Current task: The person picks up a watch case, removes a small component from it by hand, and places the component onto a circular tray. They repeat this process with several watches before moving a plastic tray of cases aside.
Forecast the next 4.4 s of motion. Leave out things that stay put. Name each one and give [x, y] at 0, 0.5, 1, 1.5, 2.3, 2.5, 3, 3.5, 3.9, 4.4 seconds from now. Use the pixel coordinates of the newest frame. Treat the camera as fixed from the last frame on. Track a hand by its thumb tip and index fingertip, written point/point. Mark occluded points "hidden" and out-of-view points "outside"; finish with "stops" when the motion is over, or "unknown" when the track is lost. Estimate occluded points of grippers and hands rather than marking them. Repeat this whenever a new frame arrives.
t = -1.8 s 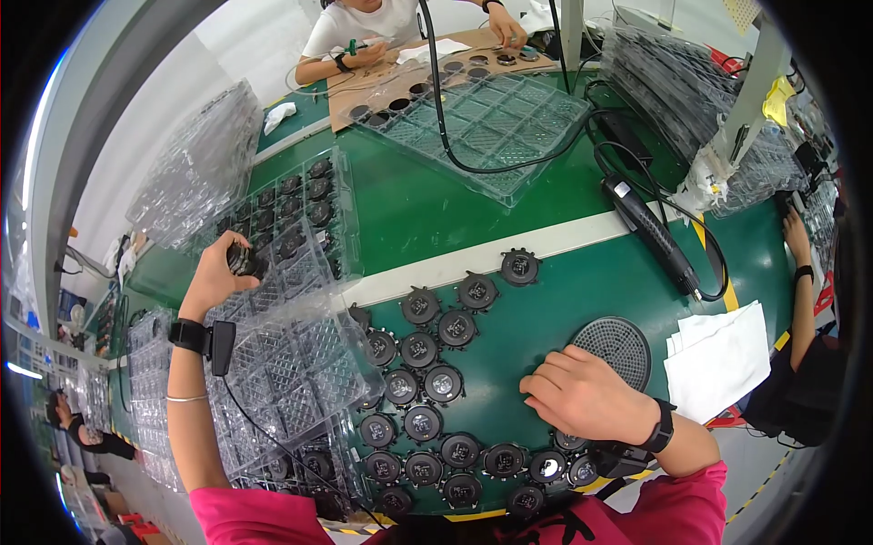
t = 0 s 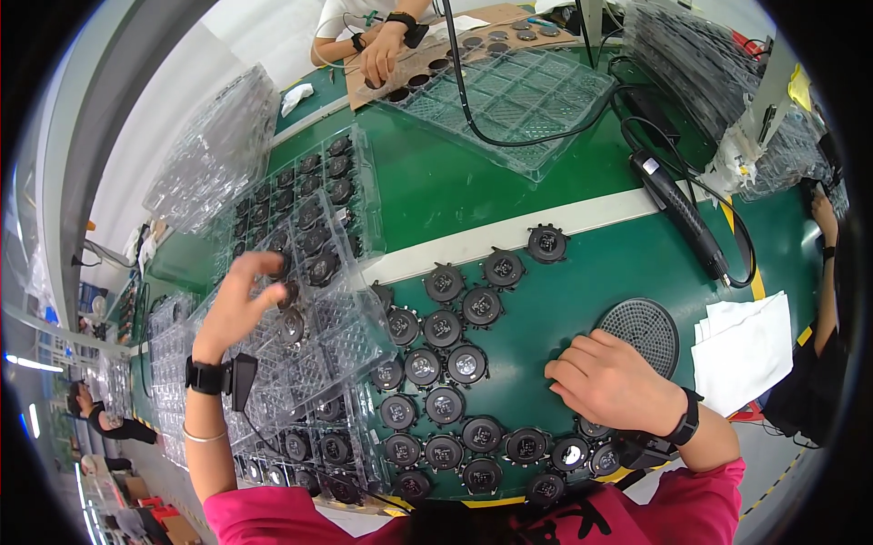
black round watch case: [285, 292] [285, 293] [274, 310] [264, 327] stops
clear plastic compartment tray: [297, 311] [297, 311] [295, 314] [266, 334] [256, 328] stops
black round watch case: [547, 244] [547, 244] [547, 244] [547, 244] [547, 246] [554, 274] [572, 307] [574, 320] [568, 324] [560, 317]
left hand: [289, 321]/[279, 273] [293, 305]/[282, 255] [326, 360]/[307, 278] [313, 429]/[302, 341] [522, 327]/[551, 248] [520, 356]/[557, 280] [552, 346]/[578, 308] [560, 345]/[578, 309] [561, 356]/[577, 313] [555, 344]/[572, 294]

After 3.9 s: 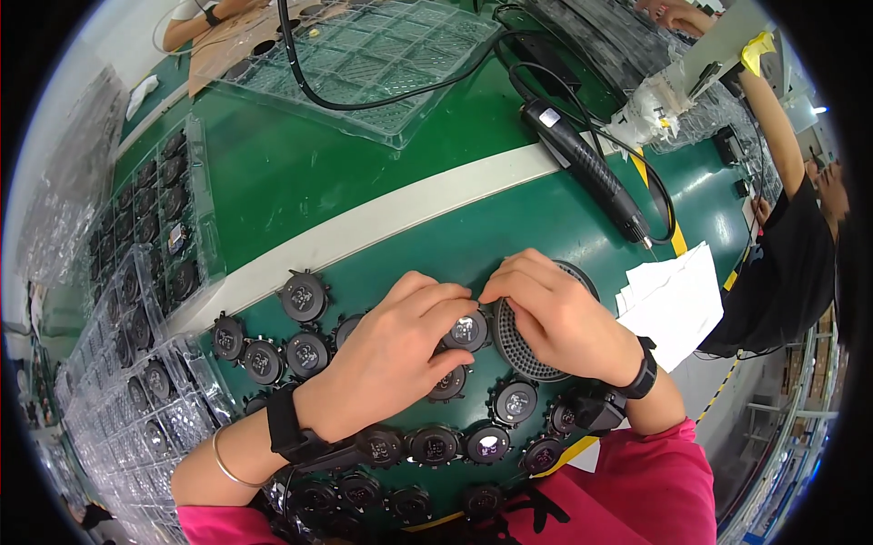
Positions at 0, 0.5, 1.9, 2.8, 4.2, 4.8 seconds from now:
black round watch case: [465, 330] [453, 325] [412, 309] [475, 337] [468, 336] [463, 321]
left hand: [463, 358]/[473, 307] [452, 346]/[464, 290] [436, 298]/[459, 290] [480, 380]/[484, 285] [462, 365]/[478, 299] [455, 349]/[470, 286]
right hand: [517, 306]/[494, 298] [499, 322]/[487, 308] [505, 310]/[497, 294] [501, 329]/[491, 306] [507, 324]/[503, 313] [528, 304]/[520, 294]

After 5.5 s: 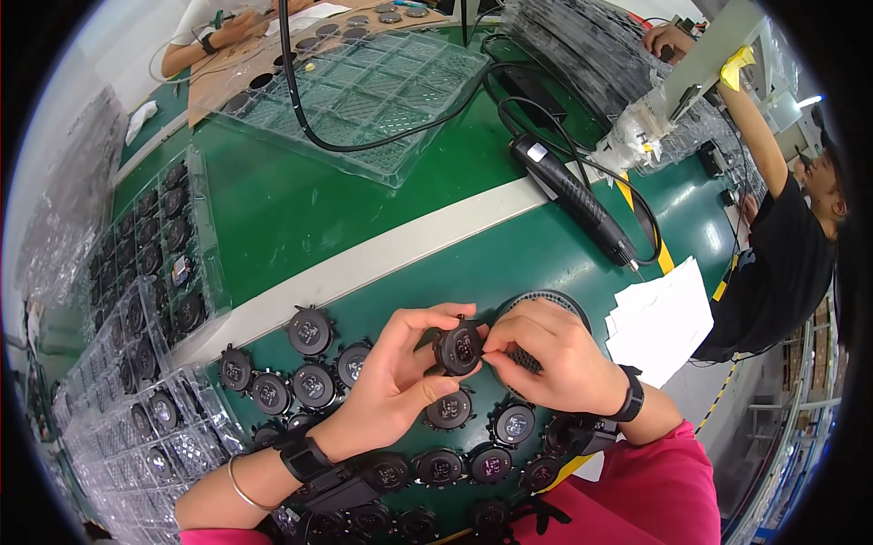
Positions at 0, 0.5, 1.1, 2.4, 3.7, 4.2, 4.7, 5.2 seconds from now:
black round watch case: [460, 349] [463, 353] [463, 360] [466, 390] [462, 396] [464, 399] [467, 406] [458, 393]
left hand: [460, 383]/[456, 322] [467, 395]/[458, 332] [471, 404]/[460, 346] [455, 362]/[482, 362] [438, 345]/[485, 378] [449, 354]/[483, 384] [467, 378]/[476, 386] [450, 352]/[478, 374]
right hand: [497, 356]/[496, 347] [497, 352]/[498, 346] [496, 355]/[495, 346] [496, 368]/[493, 359] [531, 352]/[519, 351] [492, 373]/[491, 362] [482, 379]/[483, 370] [506, 367]/[508, 361]

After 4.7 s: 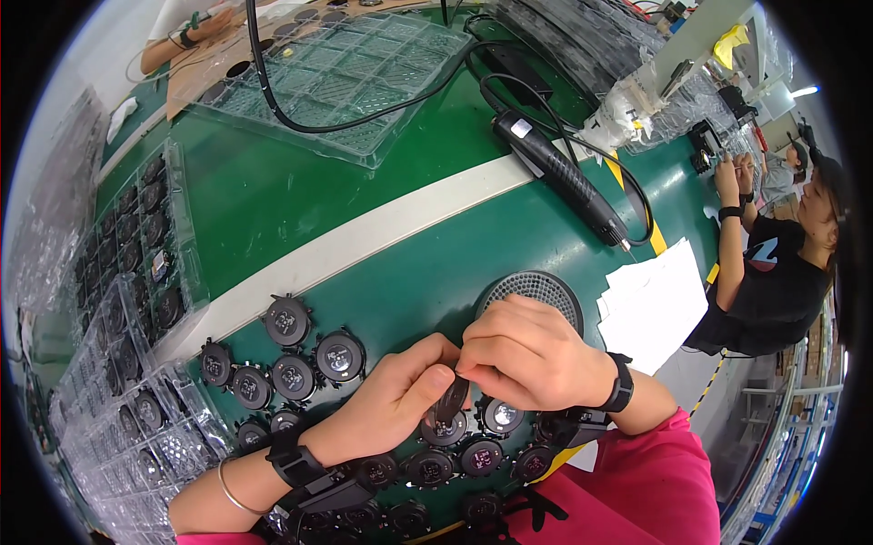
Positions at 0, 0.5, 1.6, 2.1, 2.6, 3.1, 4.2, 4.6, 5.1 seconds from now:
black round watch case: [452, 395] [442, 382] [434, 307] stops
black round watch case: [443, 424] [443, 424] [432, 359] [460, 349] [466, 350] [457, 367] [455, 352] [459, 349] [450, 345]
left hand: [450, 365]/[463, 372] [432, 338]/[464, 360] [428, 362]/[444, 318] [424, 357]/[433, 299] [423, 368]/[424, 297] [421, 394]/[419, 311] [426, 395]/[396, 302] [442, 404]/[429, 311] [452, 403]/[443, 309]
right hand: [468, 366]/[468, 356] [493, 352]/[495, 346] [460, 429]/[434, 382] [463, 358]/[465, 336] [460, 347]/[466, 329] [453, 350]/[462, 330] [457, 356]/[461, 338] [471, 357]/[469, 343] [500, 340]/[498, 329]

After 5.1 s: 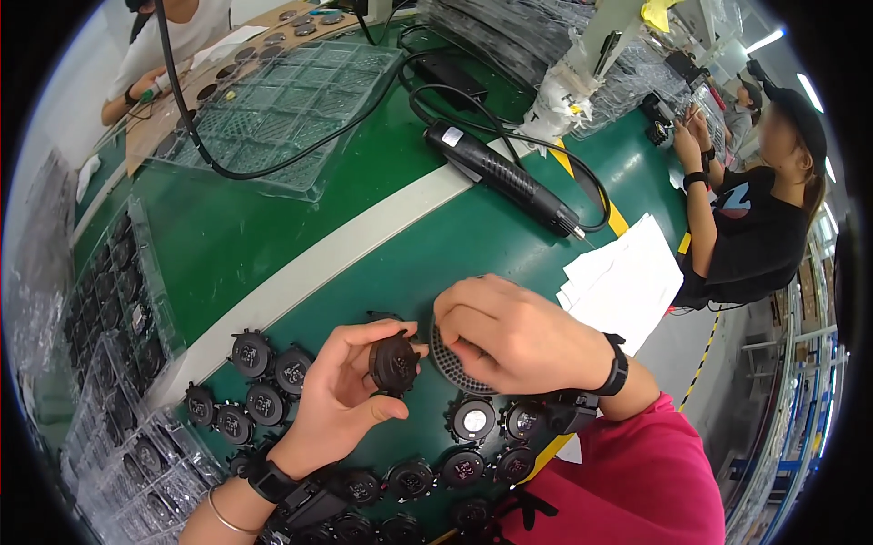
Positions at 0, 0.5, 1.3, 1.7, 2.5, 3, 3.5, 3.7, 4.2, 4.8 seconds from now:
black round watch case: [394, 364] [396, 377] [397, 381] [398, 383] [401, 390] [401, 389] [405, 393] [406, 391] [413, 386] [413, 389]
left hand: [419, 417]/[397, 327] [424, 433]/[402, 346] [427, 433]/[398, 350] [428, 435]/[400, 353] [431, 429]/[404, 360] [428, 431]/[407, 360] [431, 433]/[409, 367] [434, 428]/[410, 368] [439, 428]/[420, 360] [442, 428]/[421, 362]
right hand: [460, 348]/[453, 339] [422, 405]/[420, 390] [434, 406]/[428, 395] [430, 411]/[424, 397] [435, 409]/[433, 401] [434, 409]/[425, 397] [432, 415]/[423, 403] [438, 413]/[430, 401] [463, 361]/[455, 358] [438, 385]/[432, 374]

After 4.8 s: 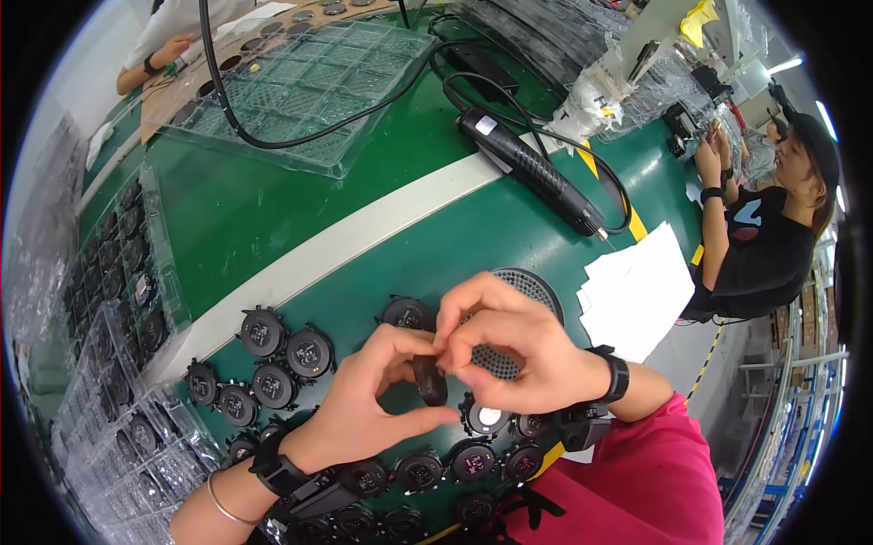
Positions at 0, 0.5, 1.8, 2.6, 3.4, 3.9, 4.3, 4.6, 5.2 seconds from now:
black round watch case: [430, 379] [433, 386] [385, 363] hidden [434, 371] [437, 372] [413, 347] [420, 351] [435, 365]
left hand: [456, 421]/[440, 352] [453, 425]/[439, 363] [399, 342]/[401, 277] [416, 375]/[431, 346] [418, 389]/[445, 308] [425, 395]/[450, 323] [389, 363]/[423, 296] [397, 367]/[432, 304] [425, 385]/[442, 326]
right hand: [457, 376]/[453, 364] [451, 388]/[446, 376] [420, 429]/[411, 415] [510, 411]/[479, 399] [467, 356]/[462, 332] [473, 347]/[466, 340] [494, 342]/[483, 334] [472, 356]/[462, 344] [476, 368]/[469, 364]

